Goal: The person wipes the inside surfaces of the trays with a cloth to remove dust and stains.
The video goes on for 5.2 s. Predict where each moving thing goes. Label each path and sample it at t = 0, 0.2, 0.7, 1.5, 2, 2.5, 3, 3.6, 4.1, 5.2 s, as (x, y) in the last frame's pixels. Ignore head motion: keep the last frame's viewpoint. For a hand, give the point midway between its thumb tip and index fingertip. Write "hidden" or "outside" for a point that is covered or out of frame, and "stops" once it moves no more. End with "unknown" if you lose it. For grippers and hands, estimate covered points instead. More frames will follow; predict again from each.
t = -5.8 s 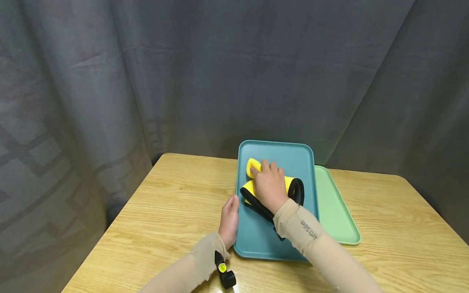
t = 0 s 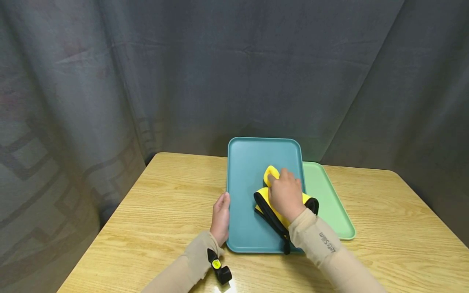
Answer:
yellow cloth with black trim: (283, 206) (278, 206) (267, 203) (255, 204) (256, 207) (261, 212) (269, 212) (281, 212) (294, 213) (295, 220)
right hand: (272, 184) (267, 184) (252, 186) (237, 190) (237, 193) (245, 193) (253, 193) (269, 192) (285, 191) (297, 198)

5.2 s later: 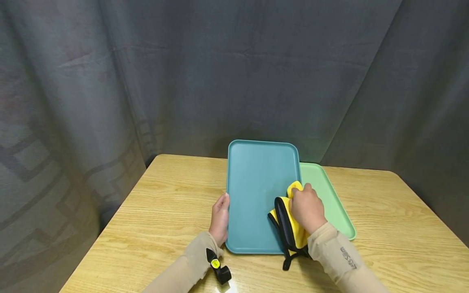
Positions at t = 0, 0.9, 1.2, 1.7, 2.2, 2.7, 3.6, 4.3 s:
yellow cloth with black trim: (296, 221) (281, 220) (272, 220) (261, 221) (256, 219) (256, 220) (267, 224) (283, 225)
right hand: (298, 198) (273, 198) (262, 200) (245, 202) (237, 204) (237, 207) (248, 209) (268, 206)

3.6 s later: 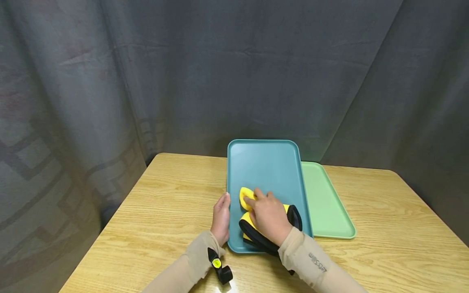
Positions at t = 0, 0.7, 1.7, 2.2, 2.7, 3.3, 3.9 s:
yellow cloth with black trim: (267, 222) (284, 224) (301, 227) (299, 231) (294, 230) (278, 230) (259, 233)
right hand: (249, 207) (269, 205) (295, 204) (297, 209) (288, 206) (265, 208) (243, 215)

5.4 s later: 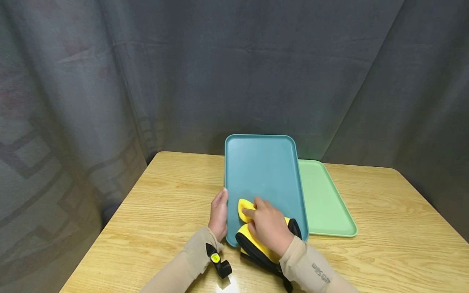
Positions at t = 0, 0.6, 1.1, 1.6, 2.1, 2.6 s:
yellow cloth with black trim: (266, 236) (281, 235) (296, 236) (305, 236) stops
right hand: (249, 218) (266, 216) (283, 216) (297, 213) stops

